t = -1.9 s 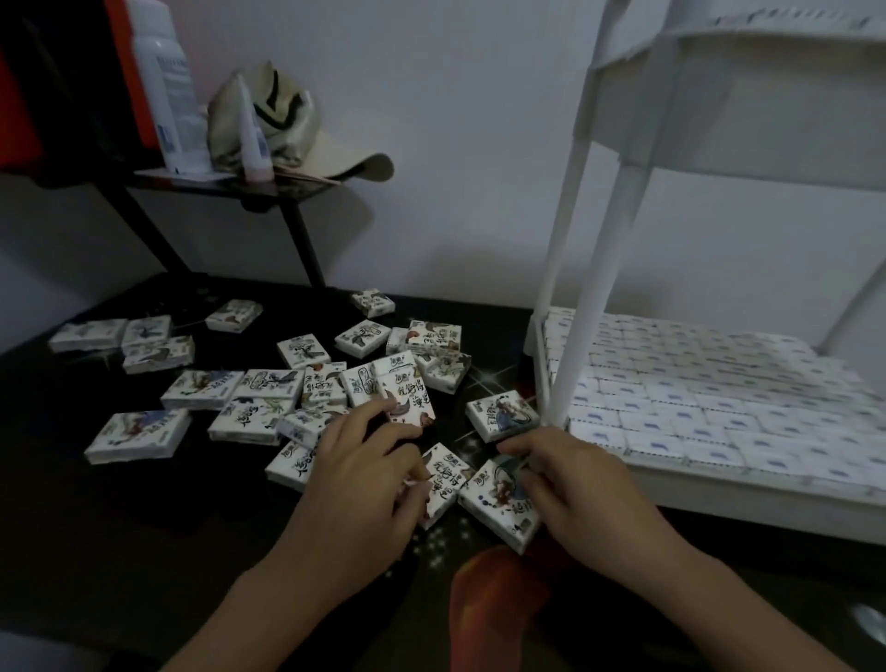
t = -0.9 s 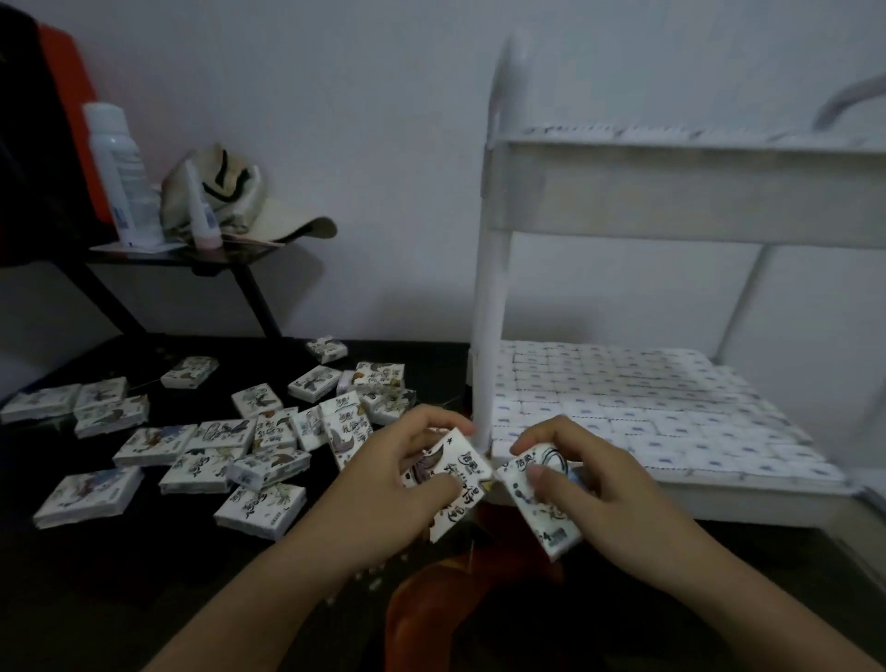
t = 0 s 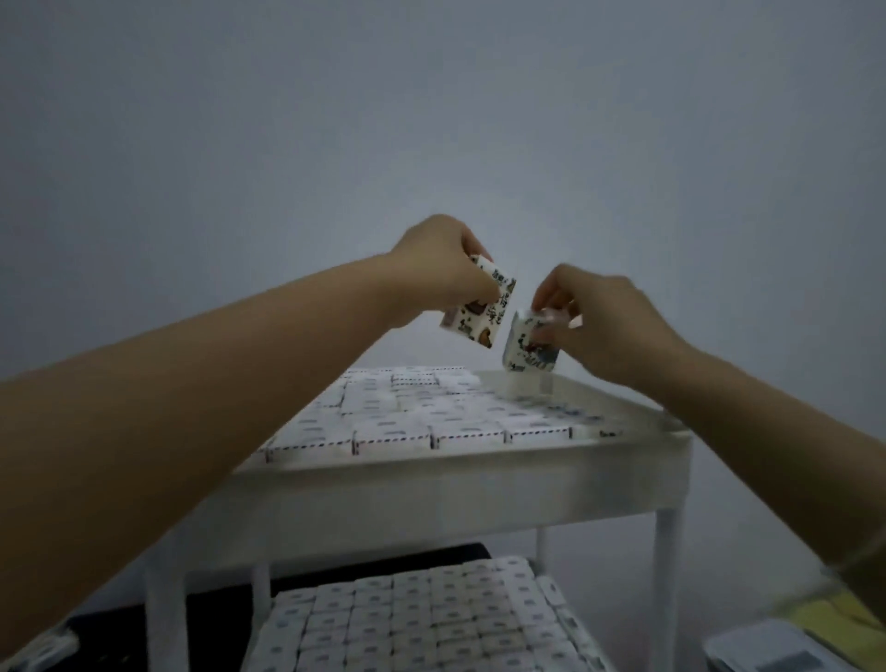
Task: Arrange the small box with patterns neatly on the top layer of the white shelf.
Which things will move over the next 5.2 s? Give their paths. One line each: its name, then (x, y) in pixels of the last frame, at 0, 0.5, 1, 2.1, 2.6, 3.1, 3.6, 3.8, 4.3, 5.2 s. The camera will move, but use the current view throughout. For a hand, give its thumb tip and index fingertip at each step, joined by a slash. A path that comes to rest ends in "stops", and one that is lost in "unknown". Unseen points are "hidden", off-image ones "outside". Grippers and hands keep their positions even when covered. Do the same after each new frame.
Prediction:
small white box with brown pattern: (480, 305) (501, 341) (498, 380) hidden hidden hidden hidden hidden hidden hidden
small white box with blue figure: (533, 342) (513, 388) hidden hidden hidden hidden hidden hidden hidden hidden
small white box with dark flower: outside outside outside outside outside outside outside outside outside (470, 318)
small white box with blue figure: hidden hidden hidden hidden outside outside outside outside outside (509, 364)
left hand: (497, 289)/(494, 270) (510, 339)/(503, 308) (521, 377)/(523, 366) outside outside outside outside outside outside (473, 278)/(480, 267)
right hand: (532, 327)/(534, 305) (513, 391)/(508, 382) (537, 370)/(510, 386) outside outside outside outside outside outside (509, 351)/(504, 335)

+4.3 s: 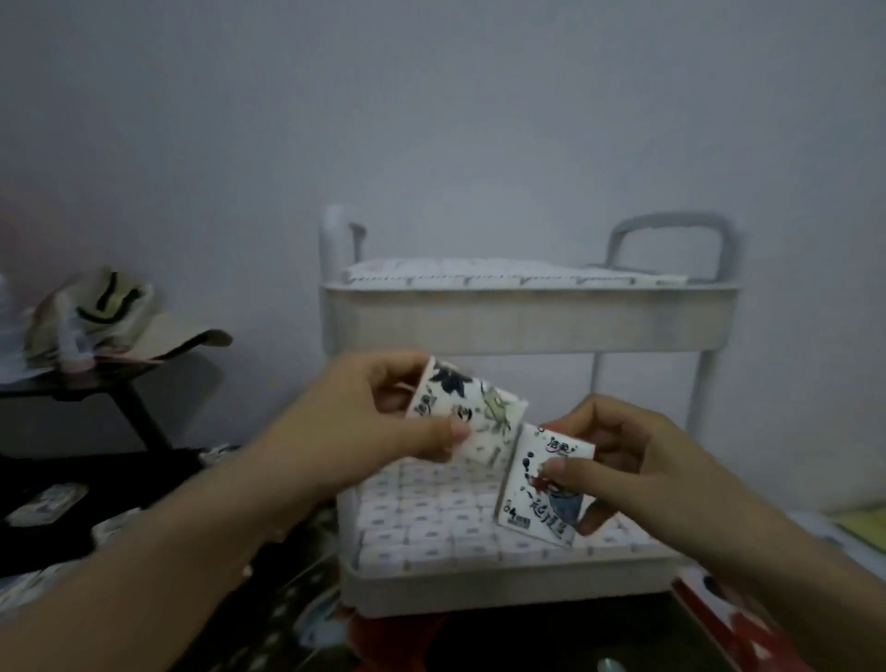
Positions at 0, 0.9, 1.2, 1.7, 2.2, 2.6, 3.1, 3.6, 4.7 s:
small white box with dark flower: (467, 413) (539, 215) (554, 222) (570, 272) hidden hidden hidden hidden hidden
small white box with blue figure: (545, 485) (576, 252) (568, 263) hidden hidden hidden hidden hidden hidden
small white box with brown pattern: (126, 614) (126, 614) (126, 614) (126, 614) (126, 614) (126, 614) (126, 614) (133, 635) (198, 601)
small white box with brown pattern: (213, 553) (213, 553) (213, 553) (213, 553) (213, 553) (213, 553) (213, 553) (221, 565) (296, 569)
left hand: (461, 441)/(469, 398) (549, 170)/(556, 161) (554, 212)/(570, 160) (574, 265)/(579, 258) (563, 254)/(566, 258) (504, 203)/(514, 218) (128, 571)/(148, 565) (147, 625)/(145, 633) (190, 653)/(216, 566)
right hand: (547, 467)/(557, 456) (576, 241)/(572, 227) (568, 262)/(563, 253) (577, 263)/(586, 274) (585, 260)/(587, 279) (531, 192)/(522, 203) (246, 546)/(222, 519) (207, 577)/(221, 525) (298, 540)/(278, 519)

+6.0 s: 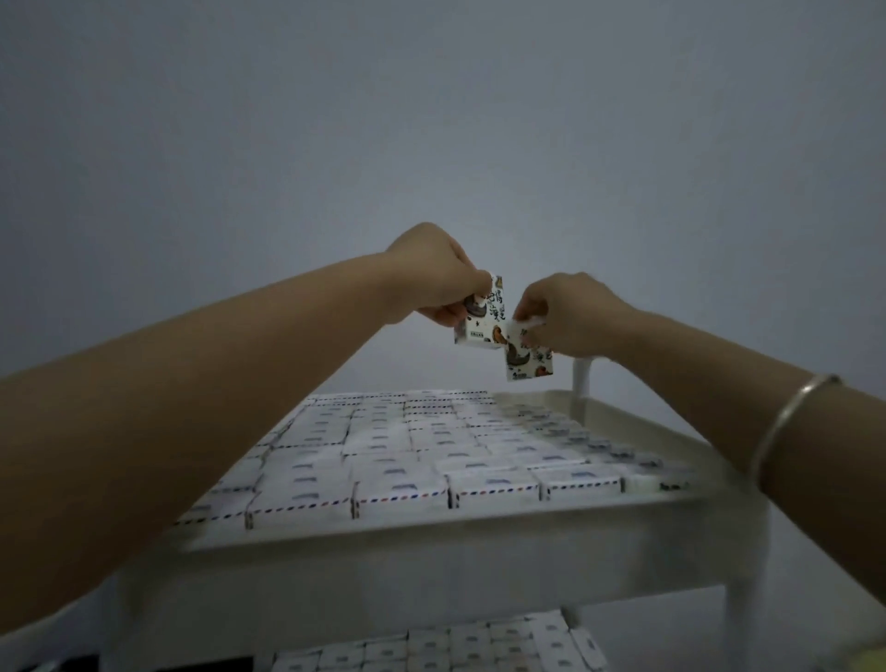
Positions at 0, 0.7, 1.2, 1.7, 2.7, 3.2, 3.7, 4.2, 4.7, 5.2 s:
small white box with brown pattern: (480, 312) (502, 358) (509, 379) hidden hidden hidden hidden hidden hidden hidden
small white box with purple pattern: outside outside outside outside outside outside outside outside (301, 462) (500, 325)
small white box with brown pattern: outside outside outside outside outside outside outside outside outside (575, 320)
left hand: (487, 284)/(480, 289) (518, 327)/(488, 346) (525, 347)/(509, 361) (506, 390)/(518, 397) outside outside outside outside (308, 422)/(343, 379) (514, 307)/(509, 281)
right hand: (526, 331)/(513, 318) (479, 370)/(523, 354) (522, 402)/(527, 402) (542, 394)/(545, 410) outside outside outside outside outside/(393, 596) (562, 310)/(552, 273)

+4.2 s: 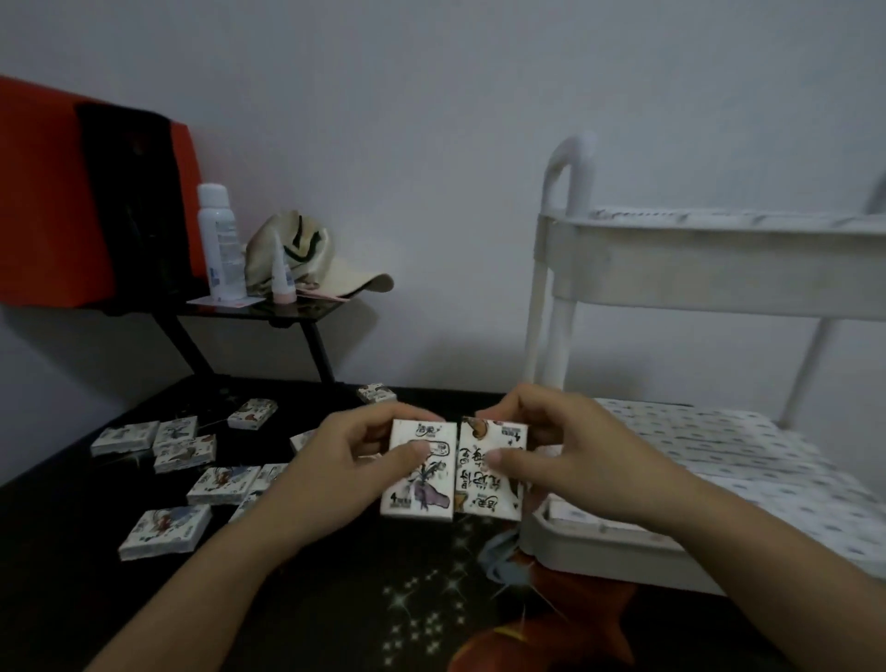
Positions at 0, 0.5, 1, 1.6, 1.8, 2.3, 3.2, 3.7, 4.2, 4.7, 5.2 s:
small white box with purple pattern: (419, 470) (799, 142) (803, 134) (781, 199) (789, 211) hidden hidden hidden hidden hidden hidden
small white box with brown pattern: (491, 468) outside outside (825, 143) (803, 169) (792, 190) (780, 208) hidden hidden hidden hidden
small white box with purple pattern: (409, 437) (409, 437) (409, 437) (409, 437) (409, 437) (409, 437) (409, 437) (409, 437) (409, 437) (415, 442) (430, 451)
left hand: (425, 445)/(442, 424) (837, 101)/(859, 76) (837, 109)/(832, 82) (804, 188)/(787, 168) (793, 216)/(781, 201) (746, 206)/(779, 204) (749, 189)/(783, 194) (763, 123)/(762, 145) (360, 470)/(374, 475) (388, 454)/(367, 427) (381, 476)/(383, 443)
right hand: (485, 451)/(487, 430) (880, 316)/(840, 237) outside (853, 110)/(841, 105) (833, 142)/(818, 137) (810, 169)/(788, 165) (818, 184)/(769, 206) (756, 151)/(768, 148) (422, 474)/(406, 431) (402, 441)/(430, 418) (426, 447)/(426, 413)

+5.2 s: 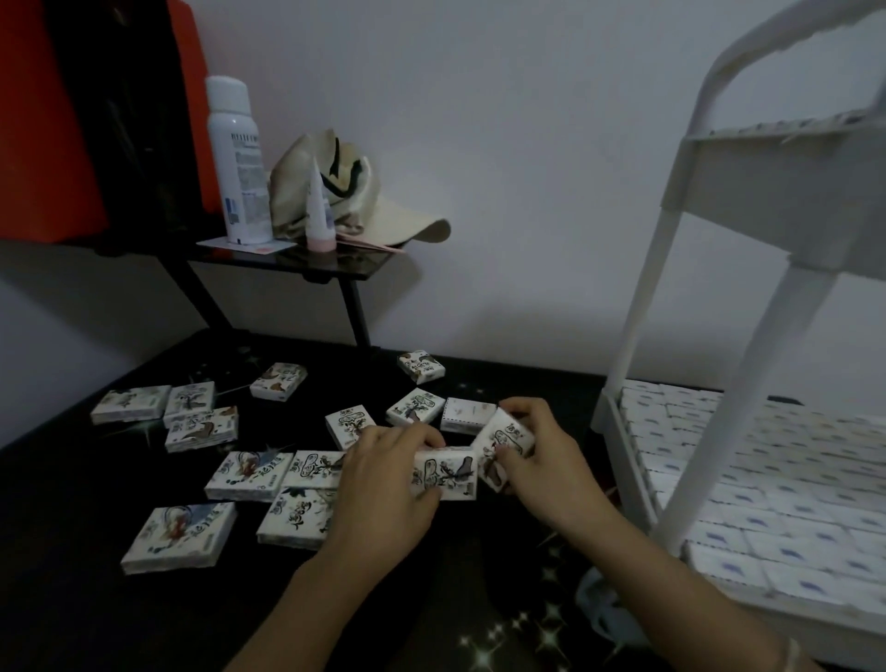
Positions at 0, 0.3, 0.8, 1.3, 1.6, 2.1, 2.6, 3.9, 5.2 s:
small white box with purple pattern: (446, 472) (454, 469) outside outside outside outside outside hidden hidden
small white box with purple pattern: (501, 448) (521, 474) outside outside outside outside outside hidden hidden
small white box with dark flower: hidden hidden (846, 584) hidden hidden hidden hidden hidden (492, 517)
left hand: (445, 480)/(450, 439) (452, 485)/(467, 429) outside outside outside outside outside unknown
right hand: (499, 444)/(500, 402) (514, 467)/(516, 422) outside unknown

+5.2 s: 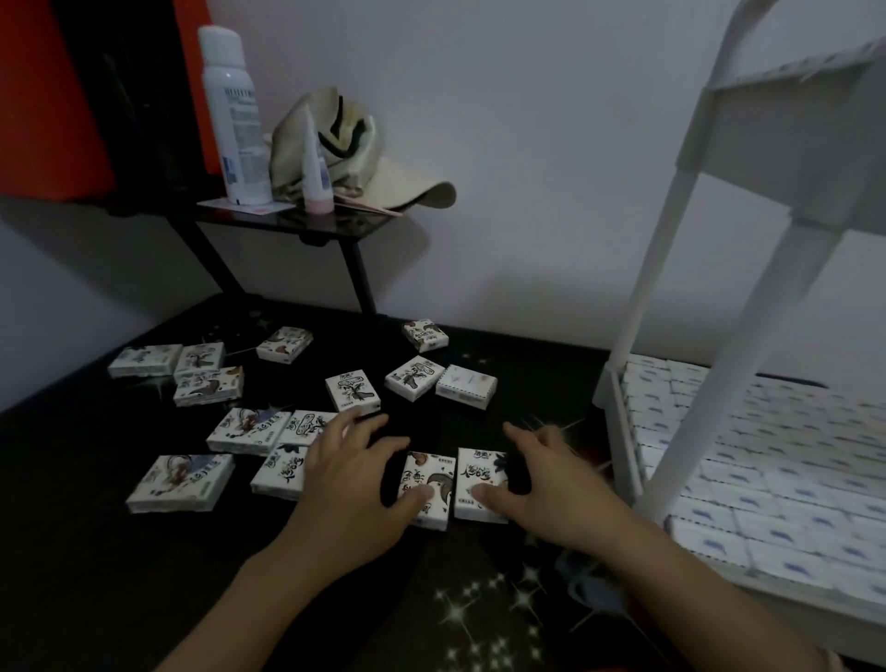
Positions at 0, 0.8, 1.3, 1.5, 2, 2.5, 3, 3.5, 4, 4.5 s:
small white box with brown pattern: (428, 488) (506, 482) outside hidden hidden outside outside outside hidden hidden
small white box with dark flower: (482, 484) (590, 530) outside hidden hidden outside outside outside hidden hidden
left hand: (436, 480)/(415, 422) (500, 491)/(523, 418) outside unknown
right hand: (470, 483)/(498, 415) (574, 543)/(588, 489) outside unknown

